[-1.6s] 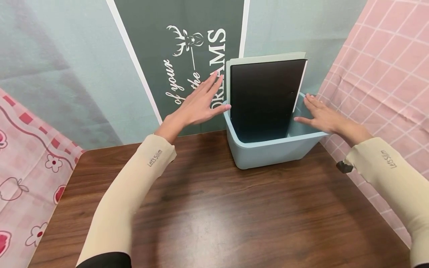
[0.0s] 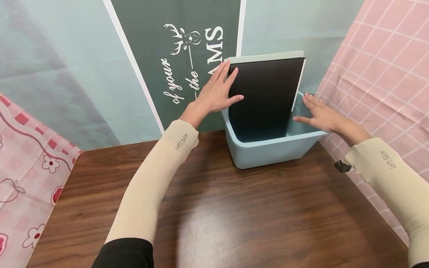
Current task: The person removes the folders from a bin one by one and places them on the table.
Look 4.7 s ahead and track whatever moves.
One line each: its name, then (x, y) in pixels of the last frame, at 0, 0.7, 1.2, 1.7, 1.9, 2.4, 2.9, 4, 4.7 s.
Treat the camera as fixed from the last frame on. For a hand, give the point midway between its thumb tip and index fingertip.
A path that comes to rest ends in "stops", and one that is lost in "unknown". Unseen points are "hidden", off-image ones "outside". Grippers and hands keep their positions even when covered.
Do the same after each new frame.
black folder: (263, 100) (263, 100) (264, 101) (263, 101) (264, 101) (263, 101) (263, 101) (260, 94) (253, 81)
left hand: (244, 80) (247, 80) (248, 80) (252, 87) (255, 90) (257, 94) (254, 93) (248, 88) (239, 81)

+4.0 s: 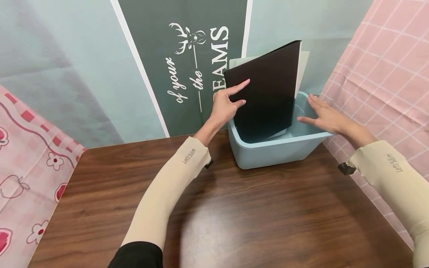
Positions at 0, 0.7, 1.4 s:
black folder: (264, 95) (258, 82) (252, 72)
left hand: (252, 88) (244, 81) (234, 73)

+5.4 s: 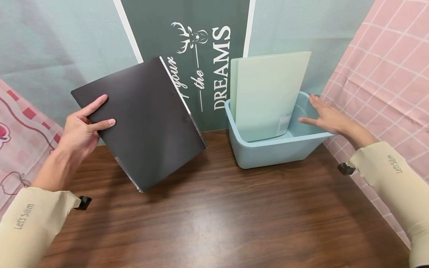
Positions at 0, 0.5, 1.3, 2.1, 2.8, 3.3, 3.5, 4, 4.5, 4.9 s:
black folder: (140, 121) (134, 133) (120, 152) (105, 164) (101, 178) (98, 178) (98, 178) (98, 180) stops
left hand: (110, 107) (103, 115) (90, 126) (83, 135) (80, 149) unknown

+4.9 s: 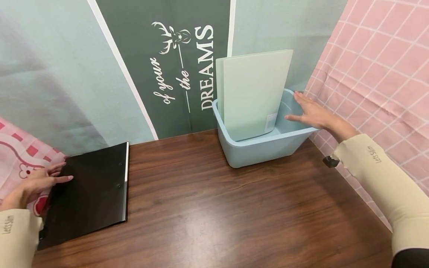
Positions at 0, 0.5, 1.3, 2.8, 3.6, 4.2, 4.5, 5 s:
left hand: (67, 168) (68, 162) (81, 151) (123, 140) (150, 135) (166, 129) (173, 126) (183, 121)

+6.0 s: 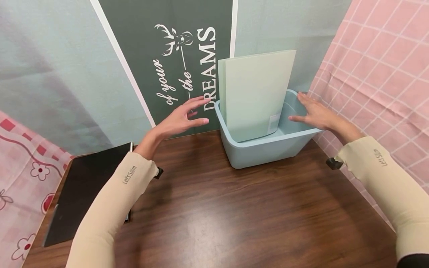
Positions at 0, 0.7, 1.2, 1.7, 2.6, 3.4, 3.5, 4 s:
left hand: (212, 110) (223, 104) (231, 98) (235, 92) (246, 89) stops

